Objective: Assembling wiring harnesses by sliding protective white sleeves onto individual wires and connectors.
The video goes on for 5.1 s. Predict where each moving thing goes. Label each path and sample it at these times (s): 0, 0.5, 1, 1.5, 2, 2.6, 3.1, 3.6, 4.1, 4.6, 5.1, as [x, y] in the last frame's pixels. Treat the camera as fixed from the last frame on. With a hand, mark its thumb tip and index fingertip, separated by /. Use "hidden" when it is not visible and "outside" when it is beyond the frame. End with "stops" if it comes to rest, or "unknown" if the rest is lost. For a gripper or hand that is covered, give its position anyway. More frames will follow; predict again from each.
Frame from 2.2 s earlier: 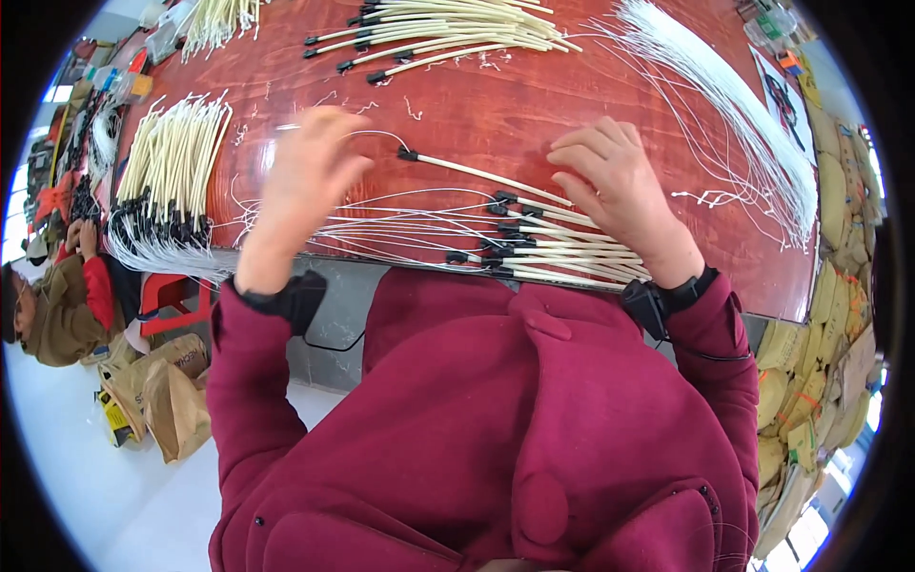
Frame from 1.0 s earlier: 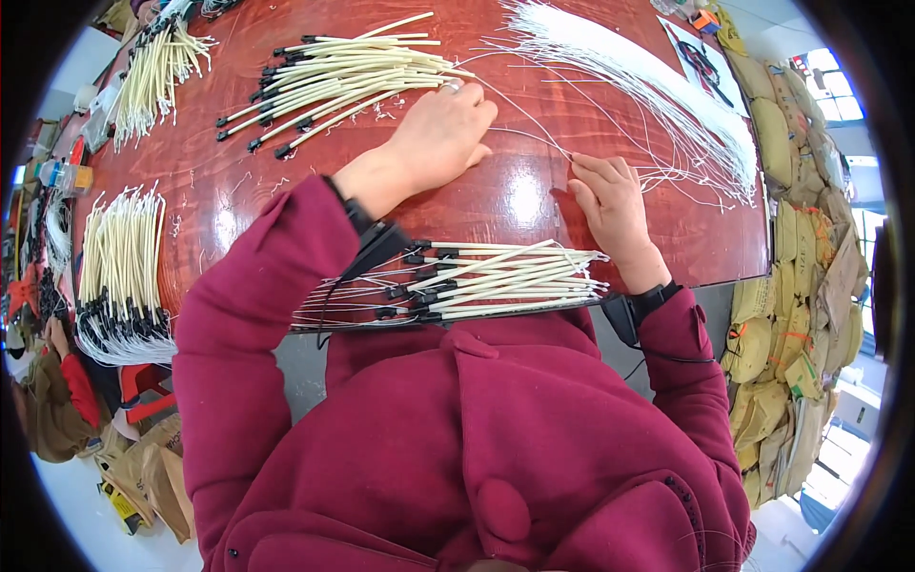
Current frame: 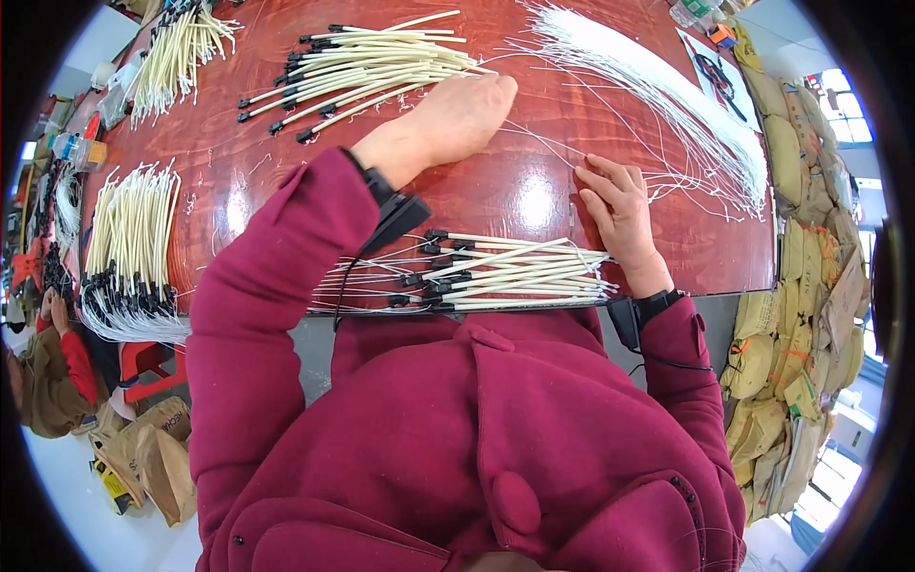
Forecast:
thin white wire: [568, 164] [558, 163] [535, 169] [510, 168] [505, 170] [503, 167] [500, 168] [501, 168] [526, 174] [496, 185] [378, 263]
thin white wire: [579, 152] [570, 152] [567, 155] [534, 156] stops
cream sleeve with black connector: hidden hidden hidden hidden [273, 93] [243, 237] [258, 231] [296, 211] [427, 178] [450, 184] [501, 247]
left hand: [493, 111]/[491, 106] [479, 109]/[473, 106] [371, 180]/[362, 176] [324, 98]/[314, 94] [315, 89]/[312, 84] [295, 211]/[297, 198] [307, 211]/[311, 198] [349, 198]/[354, 191] [424, 191]/[407, 167] [349, 196]/[340, 185] [206, 274]/[198, 263]
right hand: [589, 191]/[581, 170] [580, 192]/[572, 167] [578, 192]/[569, 168] [570, 192]/[559, 168] [564, 194]/[555, 172] [567, 191]/[558, 171] [566, 191]/[555, 171] [555, 193]/[543, 171] [543, 184]/[540, 142] [513, 181]/[514, 180] [580, 256]/[584, 241]

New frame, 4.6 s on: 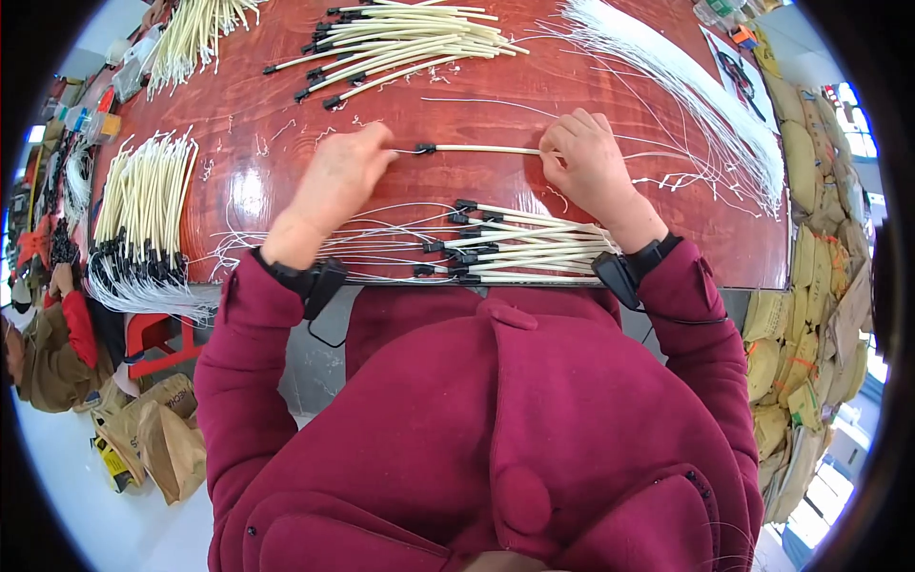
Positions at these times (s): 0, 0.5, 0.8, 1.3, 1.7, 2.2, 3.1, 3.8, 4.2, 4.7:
thin white wire: [536, 152] [415, 219] hidden hidden hidden hidden hidden hidden hidden hidden
thin white wire: [566, 119] [566, 119] [566, 119] [584, 123] [574, 127] [536, 141] [554, 135] [542, 132] stops
cream sleeve with black connector: [489, 149] [537, 214] hidden hidden hidden hidden hidden hidden hidden hidden
cream sleeve with black connector: hidden hidden [391, 74] [391, 74] [391, 74] [391, 74] [390, 69] [286, 152] [294, 146] hidden
left hand: [388, 151]/[379, 141] [228, 227]/[219, 216] [330, 140]/[318, 119] [480, 139]/[484, 107] [450, 166]/[442, 132] [484, 187]/[468, 120] [422, 56]/[423, 52] [320, 136]/[321, 131] [331, 132]/[331, 126] unknown
right hand: [551, 151]/[553, 149] [613, 229]/[618, 214] [616, 186]/[617, 150] [603, 174]/[616, 133] [591, 176]/[598, 131] [575, 185]/[583, 133] [580, 178]/[581, 132] [586, 173]/[585, 133] stops

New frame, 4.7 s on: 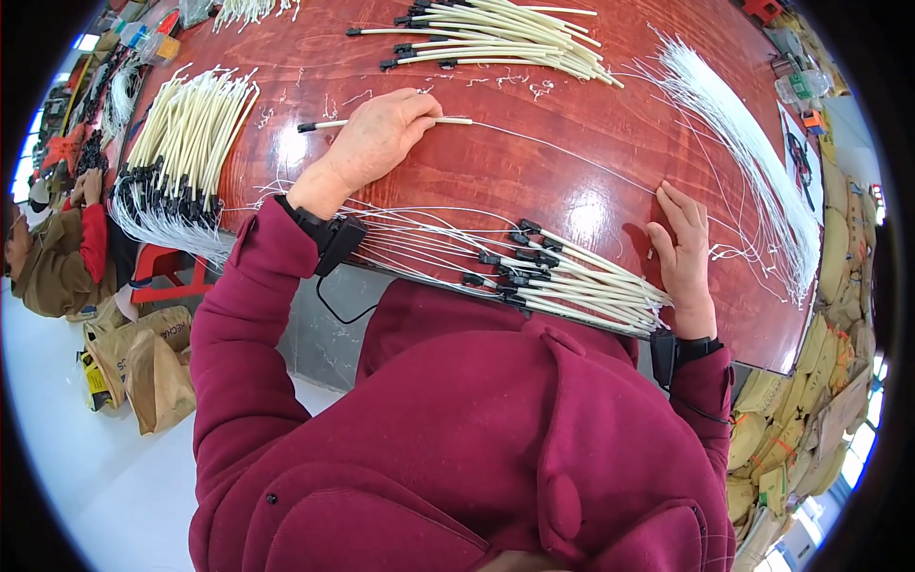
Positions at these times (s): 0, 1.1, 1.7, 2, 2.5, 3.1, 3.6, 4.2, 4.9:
thin white wire: [622, 176] [649, 186] [512, 148] [530, 214] hidden hidden hidden hidden hidden
cream sleeve with black connector: hidden [566, 148] [595, 192] [632, 257] hidden hidden hidden hidden hidden
thin white wire: hidden hidden hidden hidden [726, 177] [699, 213] [674, 191] [628, 183] [618, 182]
right hand: [653, 224]/[661, 188] [653, 200]/[670, 160] [655, 217]/[658, 214] [678, 289]/[683, 272] [707, 189]/[728, 175] [691, 246]/[704, 218] [676, 234]/[693, 197] [659, 229]/[673, 185] [661, 226]/[668, 191]

